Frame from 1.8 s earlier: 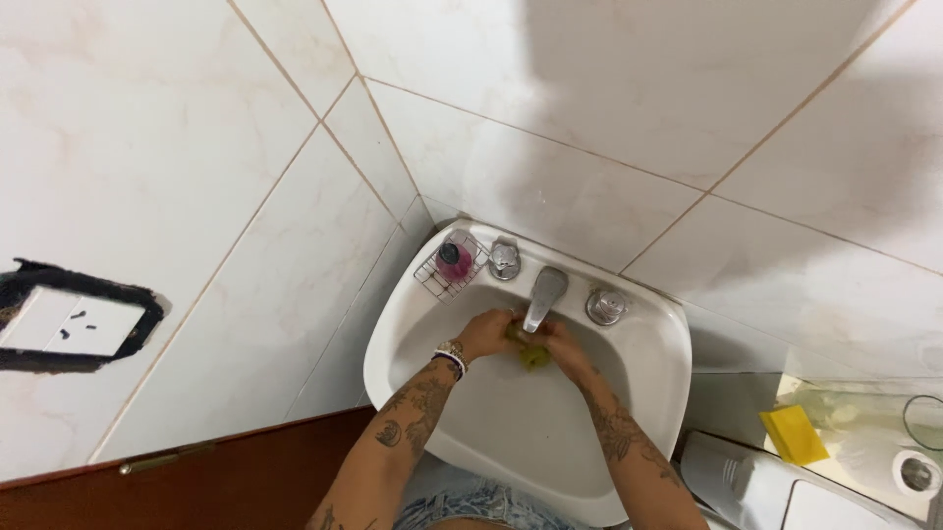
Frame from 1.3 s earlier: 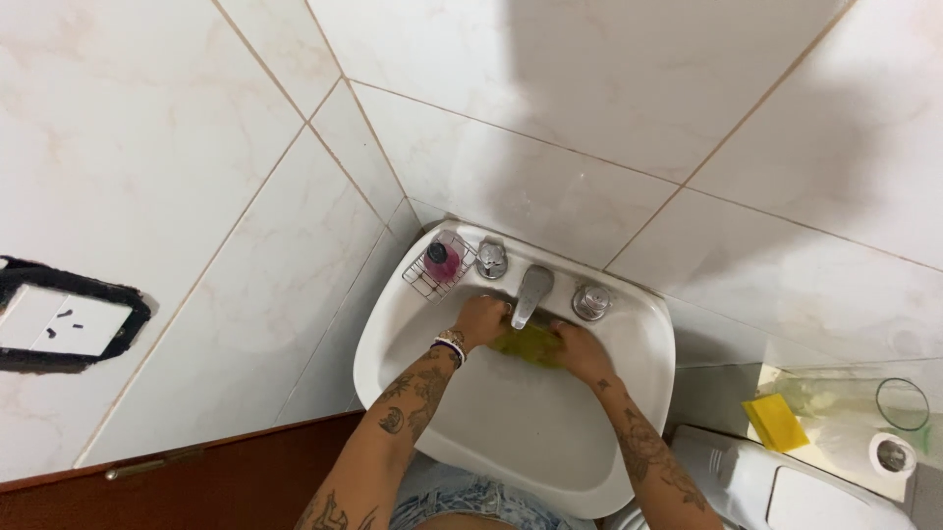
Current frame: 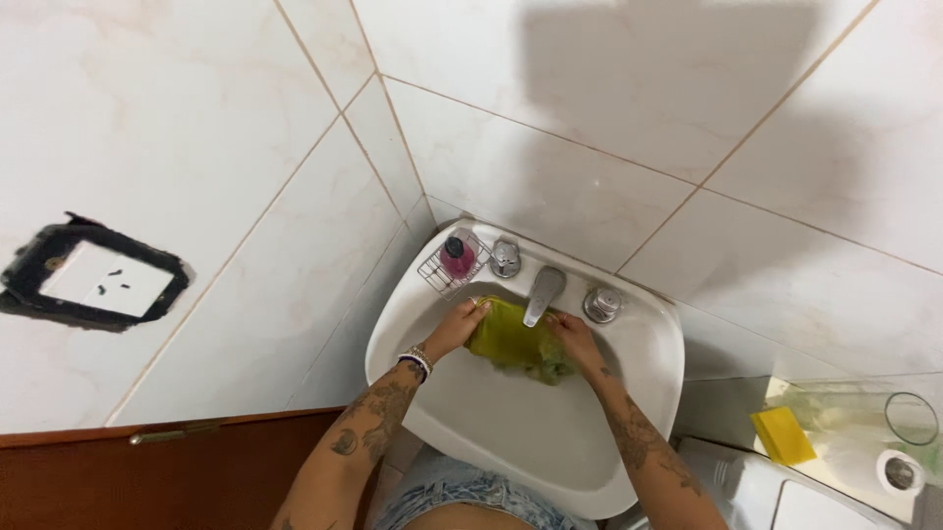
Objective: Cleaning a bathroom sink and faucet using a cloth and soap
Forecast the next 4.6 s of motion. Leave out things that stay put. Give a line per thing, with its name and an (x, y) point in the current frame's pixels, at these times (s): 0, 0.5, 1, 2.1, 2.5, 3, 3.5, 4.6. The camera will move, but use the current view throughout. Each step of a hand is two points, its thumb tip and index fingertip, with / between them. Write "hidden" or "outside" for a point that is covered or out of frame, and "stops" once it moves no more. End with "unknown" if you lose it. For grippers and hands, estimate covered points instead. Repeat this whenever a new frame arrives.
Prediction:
yellow-green cleaning cloth: (516, 340) (485, 328) (488, 324) (527, 354) (515, 344) stops
left hand: (491, 304)/(491, 318) (466, 289)/(467, 293) (464, 261)/(457, 278) (521, 325)/(514, 323) (499, 305)/(492, 312) (514, 316)/(506, 320) (521, 324)/(507, 333) (519, 329)/(527, 336)
right hand: (548, 323)/(546, 319) (529, 327)/(528, 321) (541, 323)/(539, 324) (542, 336)/(549, 333) (525, 308)/(538, 332) (519, 317)/(523, 328) (541, 316)/(536, 319) (525, 319)/(518, 323)

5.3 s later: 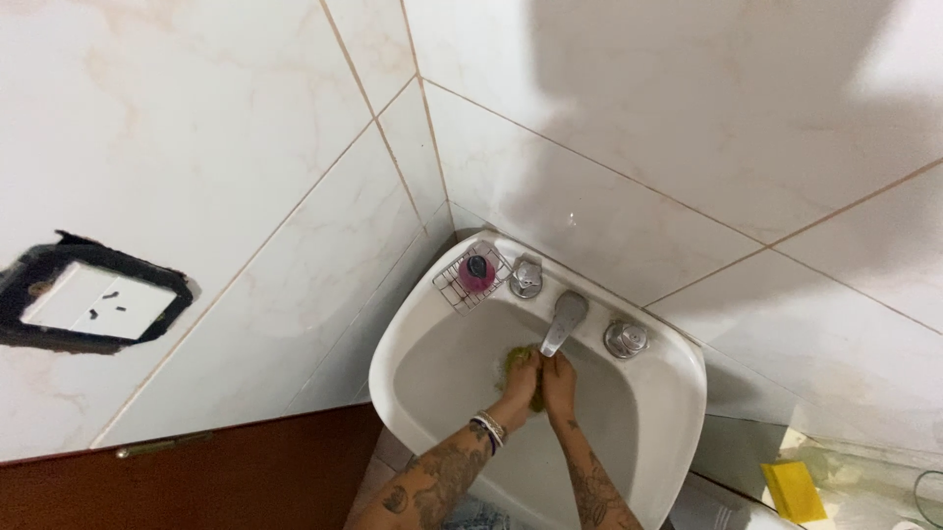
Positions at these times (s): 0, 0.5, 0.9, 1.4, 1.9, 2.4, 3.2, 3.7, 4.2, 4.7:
yellow-green cleaning cloth: (528, 371) (542, 368) (532, 370) (524, 363) (544, 384) (542, 389) (554, 397) (552, 410) (539, 419) (538, 395)
left hand: (542, 345)/(540, 353) (519, 313)/(501, 327) (528, 320)/(513, 328) (542, 378)/(542, 374) (566, 362)/(555, 356) (549, 432)/(525, 382) (545, 428)/(536, 425) (546, 428)/(540, 416) (549, 434)/(537, 430) (546, 426)/(527, 408)
right hand: (556, 336)/(543, 335) (579, 345)/(567, 340) (543, 344)/(535, 347) (541, 351)/(541, 345) (561, 364)/(553, 360) (547, 360)/(548, 367) (562, 362)/(551, 377) (578, 362)/(563, 395) (549, 370)/(544, 406) (572, 364)/(548, 366)

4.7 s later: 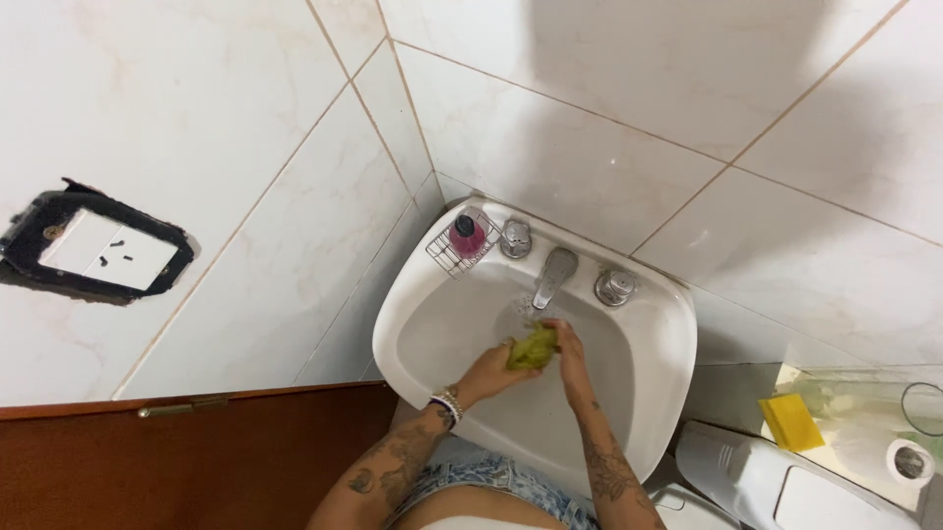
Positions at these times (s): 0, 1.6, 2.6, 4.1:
yellow-green cleaning cloth: (532, 349) (466, 339) (468, 338) (506, 348)
left hand: (540, 374)/(522, 362) (470, 354)/(455, 335) (472, 357)/(456, 331) (505, 295)/(502, 314)
right hand: (562, 316)/(541, 323) (531, 304)/(517, 318) (537, 320)/(541, 325) (514, 326)/(518, 304)

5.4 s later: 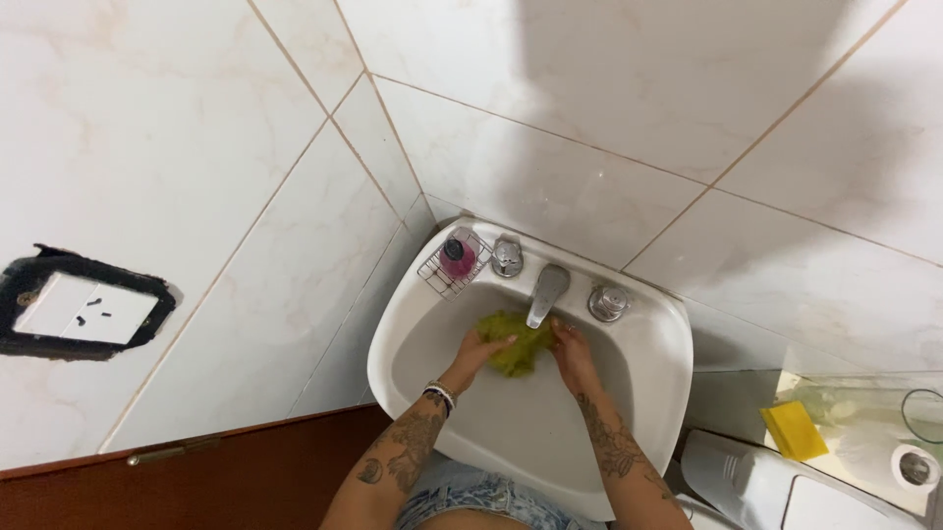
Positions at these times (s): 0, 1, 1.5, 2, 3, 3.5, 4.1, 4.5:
yellow-green cleaning cloth: (517, 342) (535, 347) (535, 335) (534, 356) (552, 384) (557, 388) (547, 391) (533, 385)
left hand: (526, 333)/(508, 323) (487, 346)/(485, 312) (522, 299)/(520, 306) (545, 348)/(523, 334) (546, 403)/(544, 398) (551, 407)/(548, 400) (553, 405)/(546, 402) (539, 411)/(540, 366)
right hand: (546, 315)/(543, 315) (581, 364)/(593, 350) (566, 326)/(569, 328) (538, 331)/(542, 326) (564, 349)/(558, 350) (585, 353)/(568, 366) (566, 346)/(557, 370) (525, 394)/(535, 357)

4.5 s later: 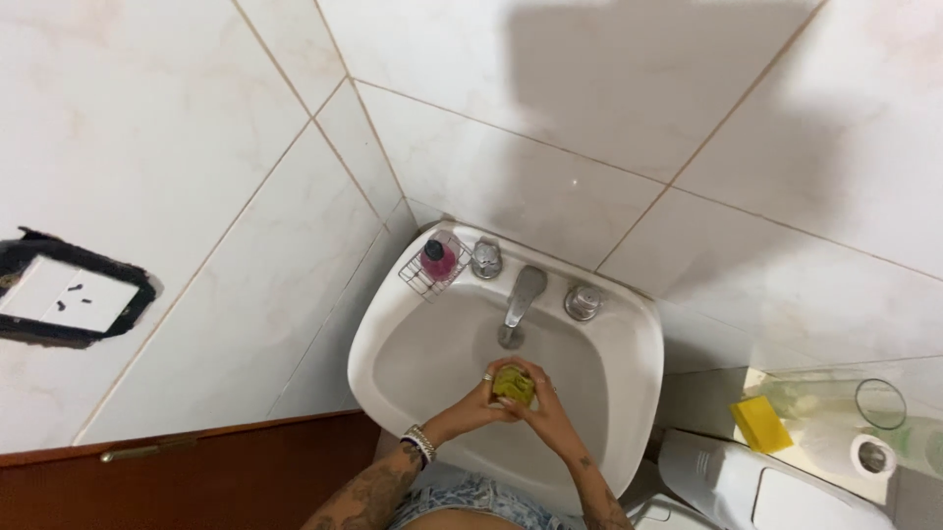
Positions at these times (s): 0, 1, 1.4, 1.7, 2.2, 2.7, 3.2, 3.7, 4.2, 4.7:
yellow-green cleaning cloth: (513, 386) (503, 401) (503, 396) (498, 394) (490, 389) (494, 391) (499, 392) (486, 400) (501, 357) (473, 404)
left hand: (519, 411)/(520, 366) (483, 391)/(474, 387) (466, 367)/(463, 364) (450, 390)/(444, 381) (425, 384)/(419, 381) (401, 396)/(429, 353) (459, 373)/(457, 370) (485, 398)/(495, 375) (437, 352)/(439, 328) (409, 448)/(422, 424)
right hand: (505, 394)/(515, 358) (540, 391)/(554, 404) (543, 390)/(544, 382) (548, 427)/(552, 395) (576, 407)/(573, 402) (601, 386)/(602, 370) (548, 409)/(560, 390) (544, 406)/(533, 404) (577, 384)/(567, 351) (549, 485)/(542, 473)

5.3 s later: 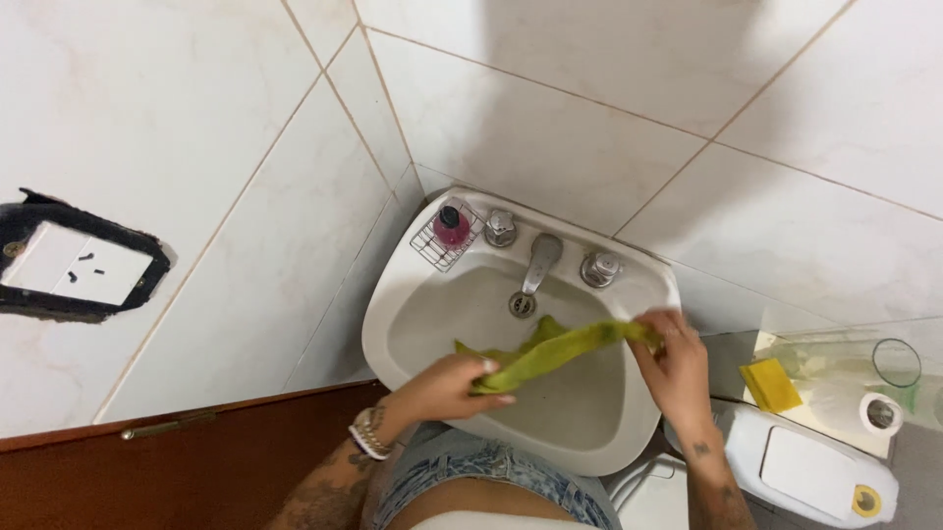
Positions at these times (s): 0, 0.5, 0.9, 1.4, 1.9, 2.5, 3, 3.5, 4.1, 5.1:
yellow-green cleaning cloth: (557, 350) (525, 382) (477, 366) (505, 328) (497, 375) (495, 384) (495, 384) (495, 384) (484, 383) (493, 382)
pink soap bottle with black pump: (451, 225) (451, 225) (451, 225) (451, 225) (451, 225) (452, 226) (516, 303) (535, 383) (521, 386) (598, 383)
left hand: (508, 402)/(495, 394) (492, 412)/(498, 402) (449, 381)/(447, 363) (428, 322)/(407, 298) (410, 383)/(411, 357) (474, 251)/(437, 214) (507, 335)/(511, 285) (468, 398)/(474, 375) (380, 386)/(377, 382) (399, 383)/(383, 379)
right hand: (627, 340)/(625, 327) (502, 333)/(489, 308) (492, 403)/(495, 368) (624, 363)/(607, 350) (562, 449)/(551, 438) (572, 408)/(568, 396) (548, 383)/(574, 299) (524, 399)/(515, 330) (526, 397)/(494, 358) (598, 386)/(585, 364)

